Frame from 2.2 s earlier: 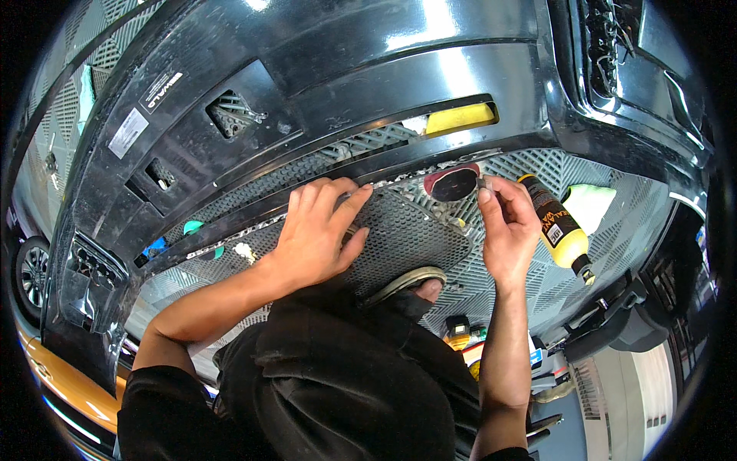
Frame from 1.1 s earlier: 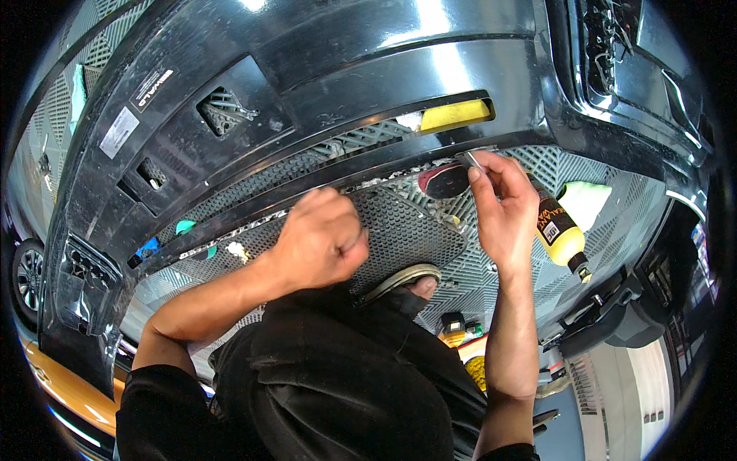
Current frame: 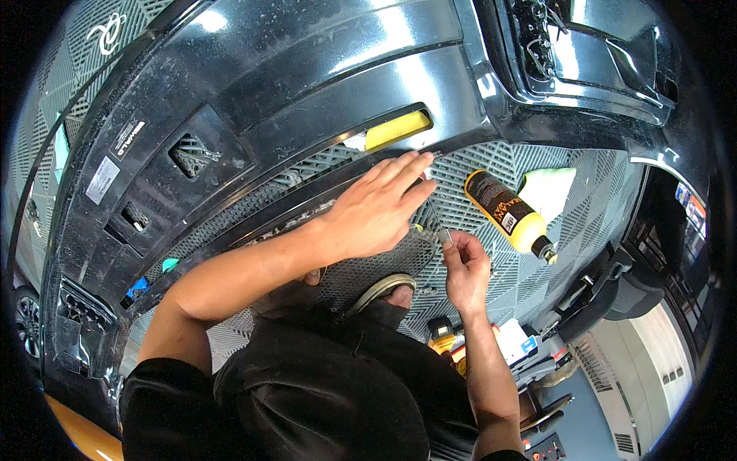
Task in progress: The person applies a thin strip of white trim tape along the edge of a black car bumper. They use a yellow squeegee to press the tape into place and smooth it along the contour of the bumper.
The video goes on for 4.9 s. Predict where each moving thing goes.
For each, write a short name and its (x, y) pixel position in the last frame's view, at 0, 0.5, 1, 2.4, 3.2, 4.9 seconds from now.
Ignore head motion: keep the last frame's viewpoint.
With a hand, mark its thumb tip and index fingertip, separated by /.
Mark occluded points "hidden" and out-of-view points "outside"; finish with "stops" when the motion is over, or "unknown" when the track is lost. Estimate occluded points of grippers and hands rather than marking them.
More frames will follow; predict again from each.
small metal razor blade: (448, 236) (450, 251) (479, 282) (409, 347) (603, 283) (572, 180)
left hand: (400, 215)/(430, 181) (283, 282)/(292, 245) (225, 314)/(207, 273) (329, 221)/(310, 231) (678, 194)/(676, 185) unknown
right hand: (446, 243)/(446, 239) (451, 263)/(451, 255) (482, 288)/(481, 286) (415, 358)/(411, 340) (602, 291)/(601, 281) (574, 182)/(574, 177)

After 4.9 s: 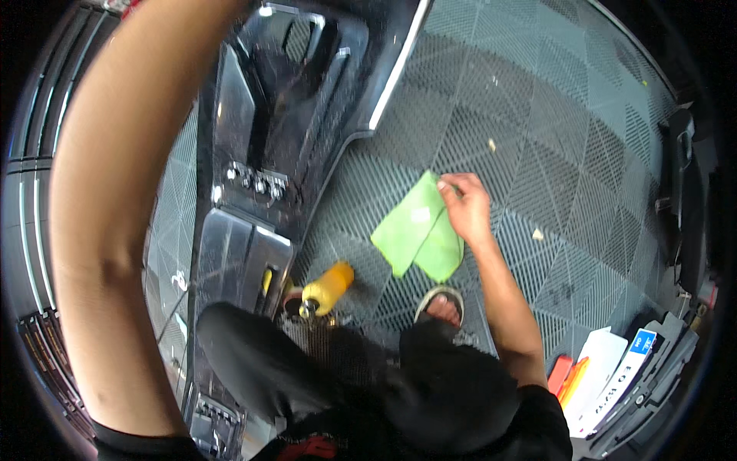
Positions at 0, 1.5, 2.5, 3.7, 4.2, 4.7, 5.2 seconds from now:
small metal razor blade: (439, 180) hidden hidden outside hidden hidden hidden
white adhesive tape strip: (398, 65) (398, 65) (398, 65) (398, 65) (398, 65) (398, 65) (411, 33)
left hand: outside outside outside outside (335, 68)/(334, 37) (359, 131)/(396, 142) (375, 110)/(394, 128)
right hand: (439, 180)/(442, 173) outside outside outside (350, 124)/(381, 133) (375, 97)/(410, 118) (388, 99)/(403, 119)

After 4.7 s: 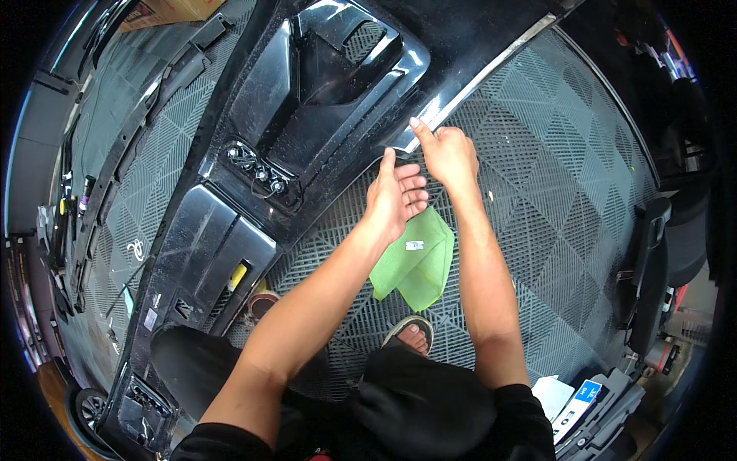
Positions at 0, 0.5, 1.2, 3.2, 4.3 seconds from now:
small metal razor blade: hidden hidden hidden (549, 280) (404, 108)
white adhesive tape strip: (484, 75) (477, 81) (478, 84) (523, 94) (523, 94)
left hand: (385, 150)/(413, 170) (404, 134)/(417, 157) (414, 141)/(418, 152) unknown
right hand: (412, 122)/(433, 152) (422, 128)/(426, 151) (422, 129)/(434, 156) (562, 267)/(553, 267) (405, 102)/(404, 101)

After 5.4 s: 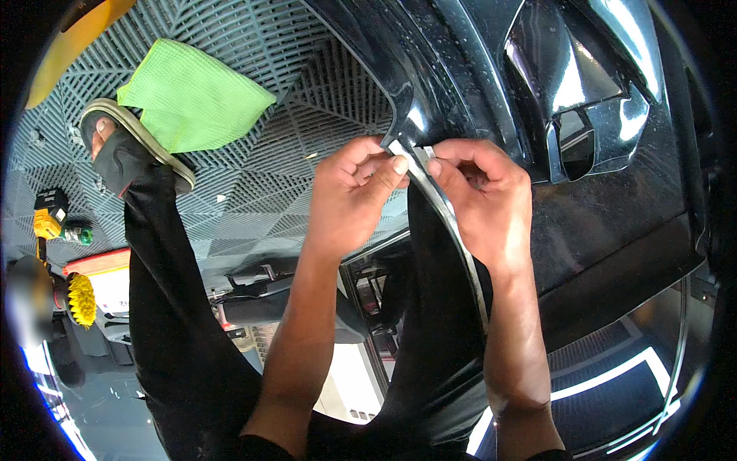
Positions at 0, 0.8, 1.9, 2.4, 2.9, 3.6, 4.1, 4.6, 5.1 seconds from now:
small metal razor blade: (424, 154) (420, 153) (405, 168) (417, 147) (411, 145) stops
white adhesive tape strip: (453, 225) (474, 271) (439, 199) (425, 189) (446, 215) (438, 202) (446, 213) (438, 200) (438, 201)
left hand: (404, 160)/(403, 156) (403, 161)/(407, 156) (399, 137)/(400, 161) (400, 147)/(396, 169) (396, 149)/(404, 159) stops
right hand: (432, 164)/(435, 155) (432, 159)/(436, 156) (421, 181)/(416, 172) (428, 157)/(433, 151) (424, 155)/(425, 144) stops

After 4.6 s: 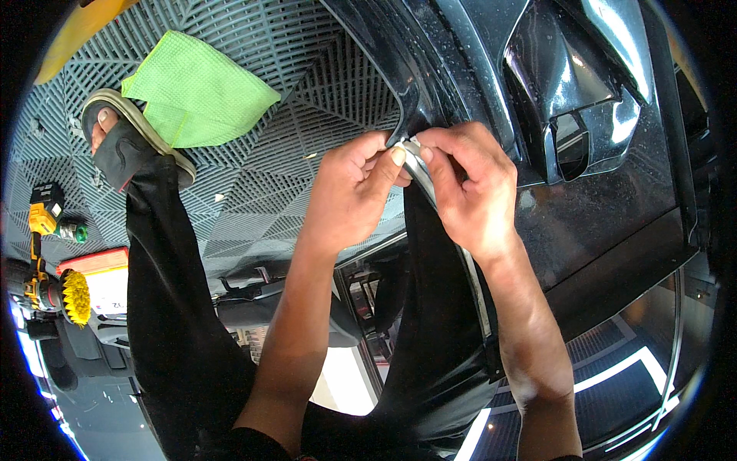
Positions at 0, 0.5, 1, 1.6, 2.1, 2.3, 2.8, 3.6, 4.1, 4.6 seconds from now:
small metal razor blade: (412, 146) (413, 146) (420, 153) (415, 148) (409, 147) (412, 150) (411, 151) (412, 149) (408, 151) (440, 138)
white adhesive tape strip: (434, 201) (436, 202) (437, 206) (448, 228) (436, 210) (442, 220) (440, 218) (443, 218) (432, 205) (454, 230)
left hand: (400, 152)/(407, 157) (400, 152)/(407, 155) (401, 149)/(405, 154) (403, 153)/(407, 155) (401, 157)/(414, 151) (400, 155)/(413, 147) (399, 156)/(410, 147) (397, 158)/(408, 141) (396, 160)/(405, 140) (398, 146)/(392, 156)
right hand: (428, 149)/(424, 138) (429, 149)/(425, 138) (435, 160)/(429, 147) (431, 154)/(425, 142) (425, 150)/(423, 139) (426, 151)/(424, 141) (429, 154)/(417, 144) (429, 151)/(425, 141) (427, 156)/(415, 142) (449, 139)/(445, 128)

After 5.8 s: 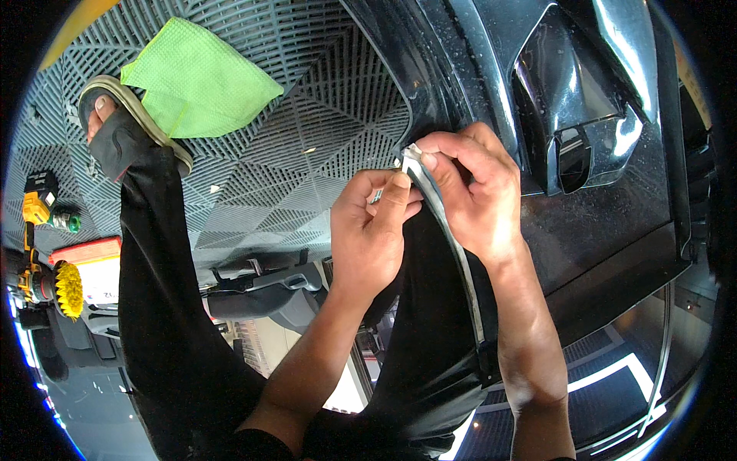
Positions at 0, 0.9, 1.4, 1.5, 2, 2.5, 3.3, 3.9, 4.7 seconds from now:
small metal razor blade: (415, 152) (417, 155) (418, 153) (418, 153) (420, 154) (433, 169) (423, 154) (429, 162) (432, 162)
left hand: (399, 176)/(404, 180) (392, 180)/(400, 186) (389, 185)/(397, 185) (385, 181)/(397, 180) (378, 175)/(390, 179) (383, 158)/(393, 172) (398, 166)/(397, 170) (391, 165)/(395, 169) (392, 173)/(396, 176)
right hand: (431, 156)/(423, 142) (433, 159)/(428, 150) (434, 158)/(435, 147) (437, 160)/(438, 150) (435, 159)/(437, 152) (452, 175)/(450, 164) (434, 160)/(435, 150) (441, 164)/(441, 154) (444, 164)/(441, 154)

